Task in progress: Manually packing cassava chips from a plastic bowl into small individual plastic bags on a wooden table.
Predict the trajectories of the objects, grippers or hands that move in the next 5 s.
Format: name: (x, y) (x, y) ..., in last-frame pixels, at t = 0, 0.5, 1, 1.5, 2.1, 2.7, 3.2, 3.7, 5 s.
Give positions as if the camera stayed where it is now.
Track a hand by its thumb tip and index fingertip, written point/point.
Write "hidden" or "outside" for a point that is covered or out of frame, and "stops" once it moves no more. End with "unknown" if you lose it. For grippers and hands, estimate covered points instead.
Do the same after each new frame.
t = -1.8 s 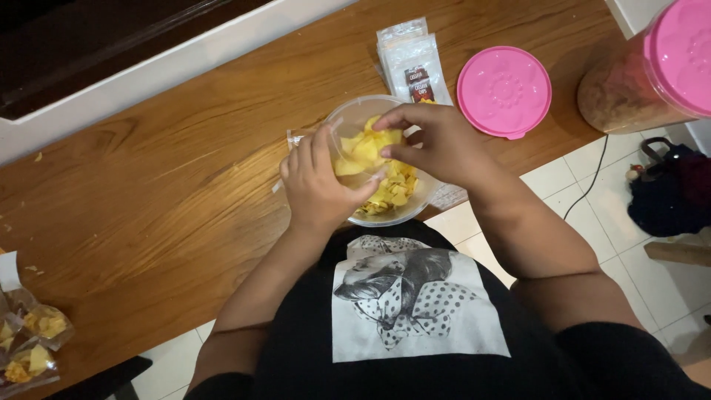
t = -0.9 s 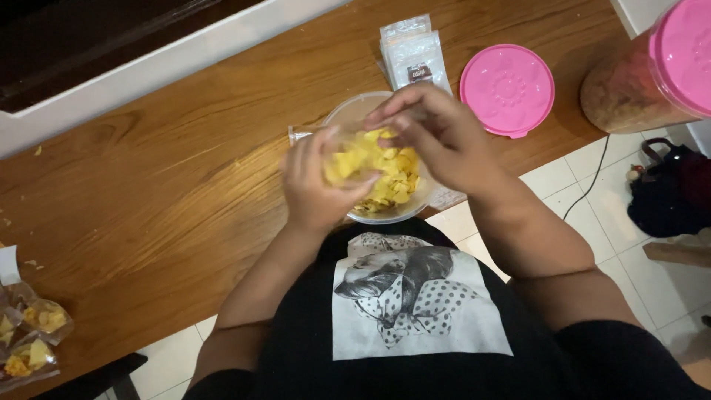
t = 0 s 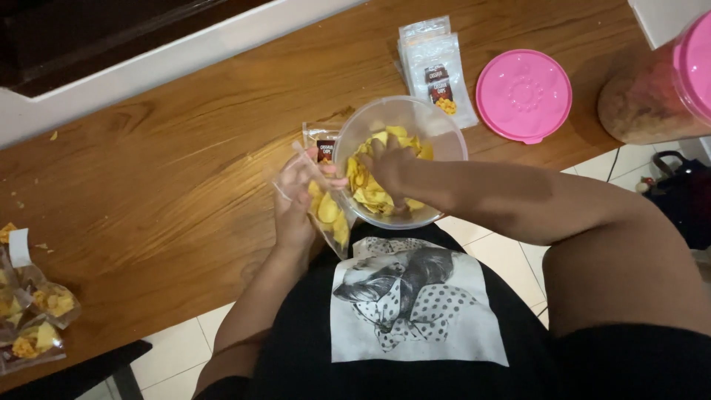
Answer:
clear zip bag of chips: (320, 204) (330, 194) (334, 180) (345, 175) (361, 170) (384, 178) (381, 171) (419, 133) (386, 183)
handful of yellow cassava chips: hidden hidden (389, 144) (393, 145) (386, 134) (411, 142) (380, 168) hidden hidden
left hand: (301, 194)/(312, 153) (357, 199)/(319, 145) (373, 215)/(328, 145) (385, 195)/(353, 132) (398, 184)/(352, 132) (415, 209)/(386, 140) (413, 185)/(372, 130) (392, 194)/(314, 116) (370, 239)/(404, 169)
right hand: (405, 210)/(369, 159) (385, 195)/(363, 167) (392, 161)/(377, 136) (410, 165)/(395, 142) (391, 145)/(386, 127) (425, 151)/(413, 127) (392, 172)/(375, 135) (427, 156)/(433, 152) (432, 166)/(429, 170)

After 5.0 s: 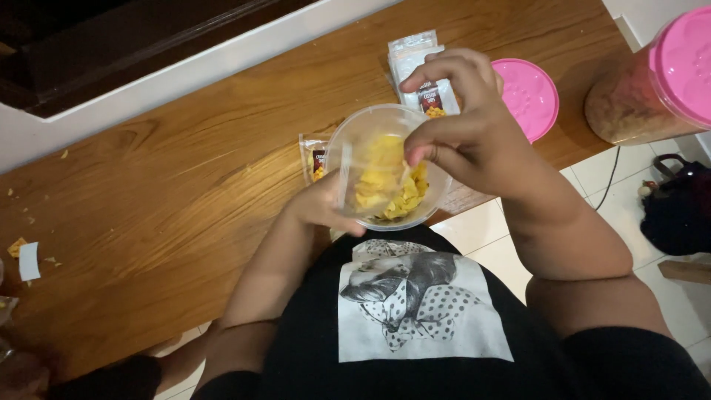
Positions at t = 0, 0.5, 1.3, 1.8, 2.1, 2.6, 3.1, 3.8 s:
clear zip bag of chips: (372, 178) (305, 195) (305, 204) (291, 220) (307, 226) (324, 232) (360, 223) (391, 211)
few yellow cassava chips: hidden hidden (373, 197) (373, 173) (382, 165) (377, 159) (373, 170) (395, 191)
left hand: (362, 235)/(392, 168) (311, 228)/(323, 154) (297, 240)/(333, 154) (274, 243)/(313, 169) (314, 236)/(336, 178) (335, 228)/(351, 182) (365, 207)/(388, 174) (385, 189)/(401, 160)
right hand: (409, 155)/(410, 161) (369, 158)/(369, 135) (389, 213)/(364, 188) (382, 187)/(362, 164) (394, 175)/(364, 146) (400, 162)/(388, 141) (382, 180)/(396, 165) (451, 207)/(408, 175)

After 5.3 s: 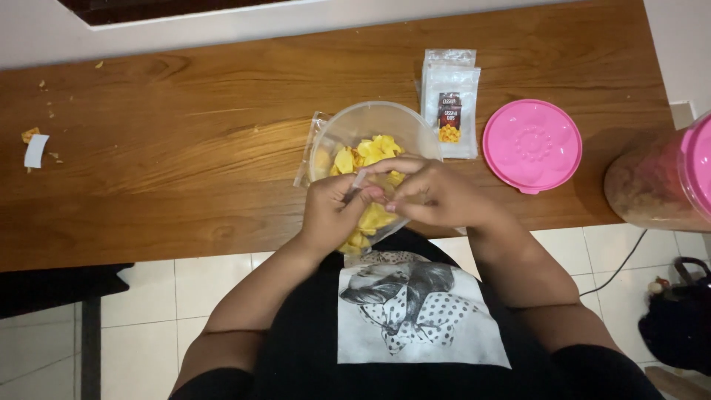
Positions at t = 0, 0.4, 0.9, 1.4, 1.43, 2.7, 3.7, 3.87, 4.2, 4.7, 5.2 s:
clear zip bag of chips: (367, 220) (364, 212) (361, 213) (363, 212) (363, 214) (136, 199) (159, 194) (159, 194) (158, 193) (136, 210) (136, 210)
clear zip bag of chips with brown label: (314, 151) (314, 151) (314, 151) (314, 151) (314, 151) (314, 151) (235, 162) (181, 180) (169, 192) (168, 207) (168, 207)
left hand: (384, 184)/(383, 188) (382, 179)/(377, 181) (362, 166)/(367, 177) (363, 163)/(365, 176) (363, 165)/(365, 174) (137, 216)/(121, 209) (152, 208)/(143, 199) (151, 208)/(142, 200) (151, 205)/(137, 198) (212, 189)/(204, 171) (343, 182)/(348, 177)
right hand: (385, 207)/(389, 216) (384, 191)/(386, 188) (379, 180)/(408, 184) (383, 174)/(402, 182) (383, 172)/(403, 181) (154, 224)/(153, 189) (226, 183)/(244, 154) (170, 203)/(184, 165) (162, 219)/(166, 178) (225, 205)/(216, 160) (444, 101)/(446, 91)

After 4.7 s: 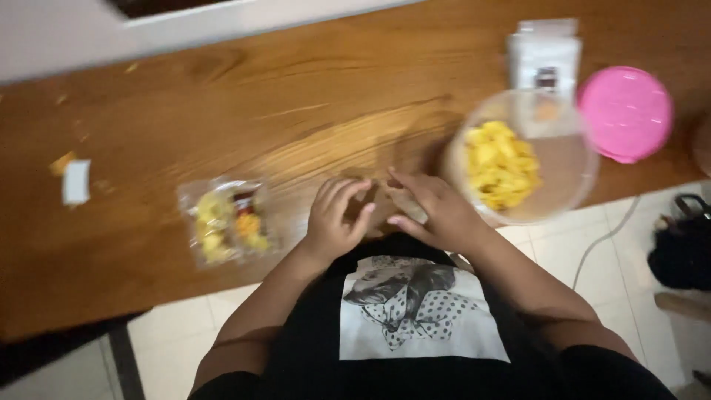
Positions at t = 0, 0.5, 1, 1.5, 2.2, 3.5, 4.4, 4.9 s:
clear zip bag with brown label: (547, 84) (547, 84) (575, 121) (571, 117) (556, 116) (672, 99) (595, 157) (608, 177)
left hand: (373, 203)/(372, 184) (546, 212)/(551, 207) (573, 195)/(581, 189) (566, 183)/(566, 176) (560, 178)/(558, 171) (603, 176)/(598, 175) (617, 208)/(590, 213) (621, 210)/(596, 214)
right hand: (390, 221)/(389, 173) (596, 121)/(601, 111) (587, 106)/(607, 83) (580, 106)/(601, 84) (565, 106)/(596, 86) (682, 143)/(670, 136) (619, 217)/(603, 211) (629, 221)/(612, 210)

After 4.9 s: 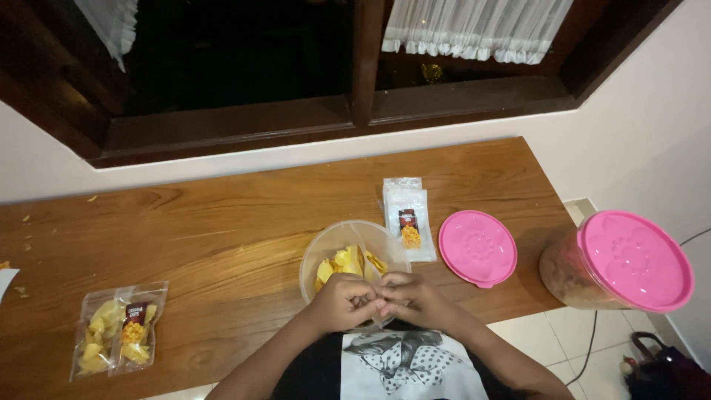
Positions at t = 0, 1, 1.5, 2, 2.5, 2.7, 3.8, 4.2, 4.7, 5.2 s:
clear zip bag with brown label: (369, 276) (360, 262) (340, 257) (346, 255) (320, 271) (295, 256) (291, 269) (308, 285) (320, 282) (325, 281)
handful of yellow cassava chips: hidden hidden hidden hidden hidden hidden (350, 303) (371, 239) (372, 245) (367, 246)
left hand: (385, 302)/(369, 309) (351, 276)/(346, 286) (366, 269)/(351, 232) (375, 278)/(353, 223) (369, 273)/(332, 233) (329, 259)/(291, 232) (306, 294)/(279, 241) (332, 316)/(305, 249) (346, 309)/(311, 246) (352, 302)/(323, 252)
right hand: (380, 311)/(373, 303) (380, 269)/(384, 265) (370, 261)/(383, 271) (373, 261)/(360, 264) (348, 278)/(344, 273) (348, 257)/(356, 258) (362, 314)/(345, 298) (376, 261)/(371, 232) (368, 266)/(375, 239) (360, 269)/(370, 241)

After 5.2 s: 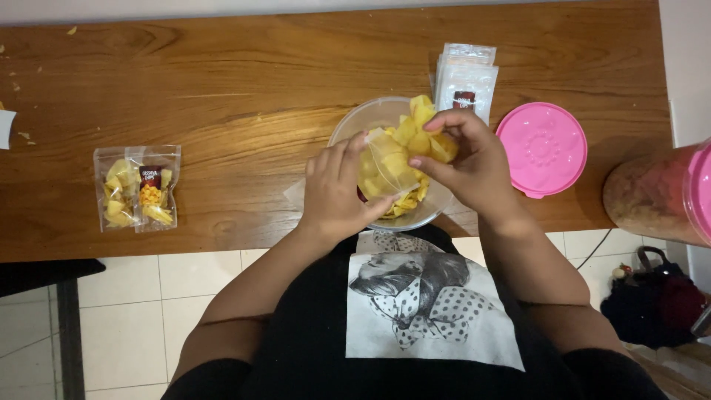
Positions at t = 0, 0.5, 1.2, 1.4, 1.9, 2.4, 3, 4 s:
clear zip bag with brown label: (364, 169) (364, 165) (357, 163) (359, 163) (366, 162) (374, 162) (336, 152) (369, 168)
handful of yellow cassava chips: (427, 132) (424, 128) (434, 132) (441, 131) (418, 152) (424, 139) (340, 152) hidden
left hand: (392, 196)/(368, 133) (391, 195)/(362, 128) (376, 188)/(344, 120) (377, 191)/(349, 122) (384, 193)/(358, 125) (394, 191)/(368, 123) (369, 161)/(322, 114) (393, 195)/(361, 132)
right hand: (412, 161)/(432, 126) (419, 153)/(429, 133) (438, 147)/(456, 112) (440, 146)/(450, 119) (410, 161)/(420, 153) (420, 150)/(426, 140) (432, 118)/(423, 110) (421, 165)/(404, 145)

